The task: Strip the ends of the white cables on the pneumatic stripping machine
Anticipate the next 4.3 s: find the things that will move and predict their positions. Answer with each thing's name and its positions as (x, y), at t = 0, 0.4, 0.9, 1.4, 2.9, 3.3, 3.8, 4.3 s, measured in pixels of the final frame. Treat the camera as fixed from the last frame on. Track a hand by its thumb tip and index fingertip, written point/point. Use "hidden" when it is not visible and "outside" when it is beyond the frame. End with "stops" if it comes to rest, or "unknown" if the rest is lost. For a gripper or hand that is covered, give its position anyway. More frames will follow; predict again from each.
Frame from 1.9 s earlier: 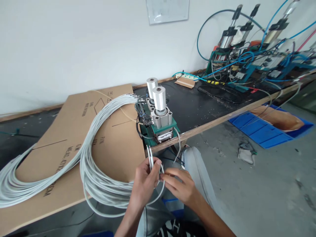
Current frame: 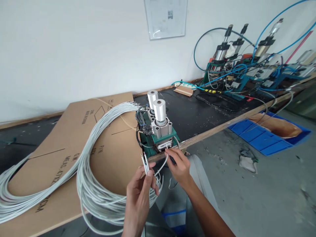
single white cable: (163, 164) (171, 180) hidden hidden hidden hidden hidden hidden
single white cable: hidden hidden (165, 190) (164, 203) (169, 207) (164, 206) (166, 198) (166, 167)
left hand: (152, 170)/(155, 164) (156, 182)/(156, 181) (164, 185)/(164, 189) (164, 181)/(163, 186) (162, 189)/(161, 196) (163, 181)/(160, 192) (164, 176)/(161, 188) (144, 166)/(145, 166)
right hand: (168, 154)/(164, 150) (173, 173)/(169, 168) (166, 181)/(162, 184) (162, 186)/(168, 203) (165, 191)/(171, 206) (162, 187)/(161, 201) (168, 186)/(161, 188) (172, 162)/(166, 155)

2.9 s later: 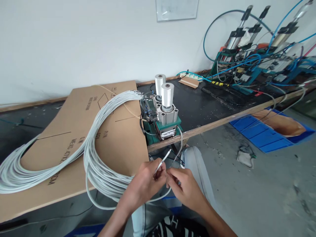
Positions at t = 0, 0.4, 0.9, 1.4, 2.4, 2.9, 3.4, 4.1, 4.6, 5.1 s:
bundle of white cables: (93, 165) (92, 165) (94, 161) (95, 160) (94, 157) (91, 163) (92, 167) (92, 165) stops
single white cable: (169, 189) (165, 187) (167, 181) (168, 154) (167, 151) (169, 153) hidden hidden hidden hidden
single white cable: hidden hidden hidden hidden hidden hidden hidden (160, 177) (161, 189) (167, 192)
left hand: (163, 173)/(162, 178) (164, 165)/(161, 175) (166, 161)/(162, 172) (147, 151)/(147, 152) (149, 149)/(152, 151) (149, 154)/(154, 153) (161, 169)/(160, 170) (150, 172)/(152, 170) (155, 174)/(156, 182) (158, 174)/(160, 181)
right hand: (165, 175)/(171, 188) (163, 171)/(161, 183) (168, 171)/(162, 173) (173, 150)/(168, 143) (173, 143)/(167, 137) (173, 145)/(167, 141) (176, 174)/(170, 171) (165, 166)/(161, 171) (158, 176)/(160, 189) (163, 177)/(168, 189)

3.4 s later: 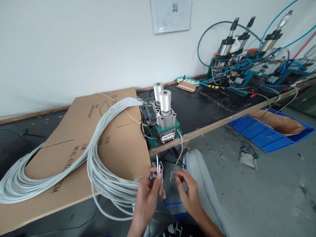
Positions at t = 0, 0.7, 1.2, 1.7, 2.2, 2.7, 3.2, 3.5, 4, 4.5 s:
single white cable: hidden (163, 180) (164, 191) (170, 194) (174, 197) (173, 194) (168, 195) (168, 193) (171, 198) (173, 194)
single white cable: hidden (149, 170) (148, 173) (151, 172) (156, 176) (156, 169) (152, 170) (167, 173) (157, 169) (161, 167)
left hand: (163, 171)/(162, 173) (152, 175)/(154, 173) (157, 177)/(159, 185) (161, 177)/(163, 183) (159, 182)/(163, 189) (166, 175)/(164, 183) (164, 174)/(162, 181) (162, 179)/(163, 189) (166, 175)/(162, 184) (170, 170)/(168, 180)
right hand: (178, 176)/(172, 174) (166, 168)/(163, 174) (161, 178)/(163, 191) (165, 179)/(170, 191) (166, 184)/(173, 193) (169, 176)/(172, 188) (165, 177)/(167, 190) (168, 183)/(170, 193) (166, 181)/(171, 194) (169, 177)/(173, 190)

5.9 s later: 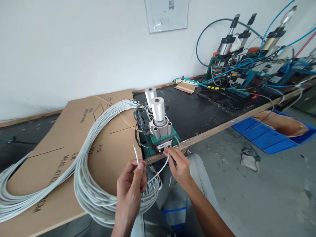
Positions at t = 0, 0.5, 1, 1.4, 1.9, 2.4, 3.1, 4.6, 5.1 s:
single white cable: (165, 165) (165, 165) (168, 168) (171, 179) (173, 181) hidden hidden hidden hidden
single white cable: (137, 157) (138, 159) (143, 164) (152, 177) (154, 177) (165, 183) (160, 208) (161, 208) (161, 199)
left hand: (142, 163)/(143, 167) (142, 165)/(145, 168) (145, 172)/(151, 175) (153, 183)/(156, 188) (155, 183)/(159, 186) (165, 189)/(164, 195) (158, 184)/(159, 189) (159, 181)/(157, 191) (161, 170)/(158, 180)
right hand: (170, 154)/(163, 150) (170, 155)/(163, 150) (170, 161)/(165, 157) (174, 173)/(168, 167) (175, 176)/(169, 171) (165, 181)/(160, 188) (158, 193)/(164, 206) (160, 189)/(161, 201) (167, 190)/(160, 185)

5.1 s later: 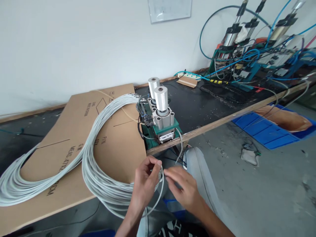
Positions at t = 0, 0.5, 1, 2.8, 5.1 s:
bundle of white cables: (91, 169) (91, 169) (91, 169) (109, 180) (16, 236)
bundle of white cables: (39, 186) (39, 186) (39, 186) (39, 186) (109, 196)
single white cable: (162, 184) (164, 158) (162, 157) hidden hidden
left hand: (163, 159)/(160, 168) (148, 165)/(146, 166) (155, 168)/(155, 178) (123, 198)/(124, 186) unknown
right hand: (169, 177)/(161, 172) (171, 150)/(166, 144) (171, 145)/(166, 141) (141, 213)/(139, 183) (82, 187)/(96, 182)

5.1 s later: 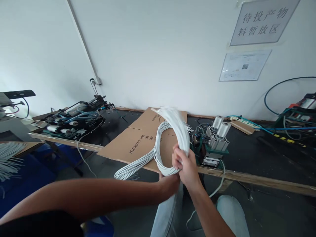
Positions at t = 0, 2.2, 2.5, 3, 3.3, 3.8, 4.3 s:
bundle of white cables: (165, 168) (130, 186) (136, 181) (144, 163) (147, 159) (147, 156) (152, 152)

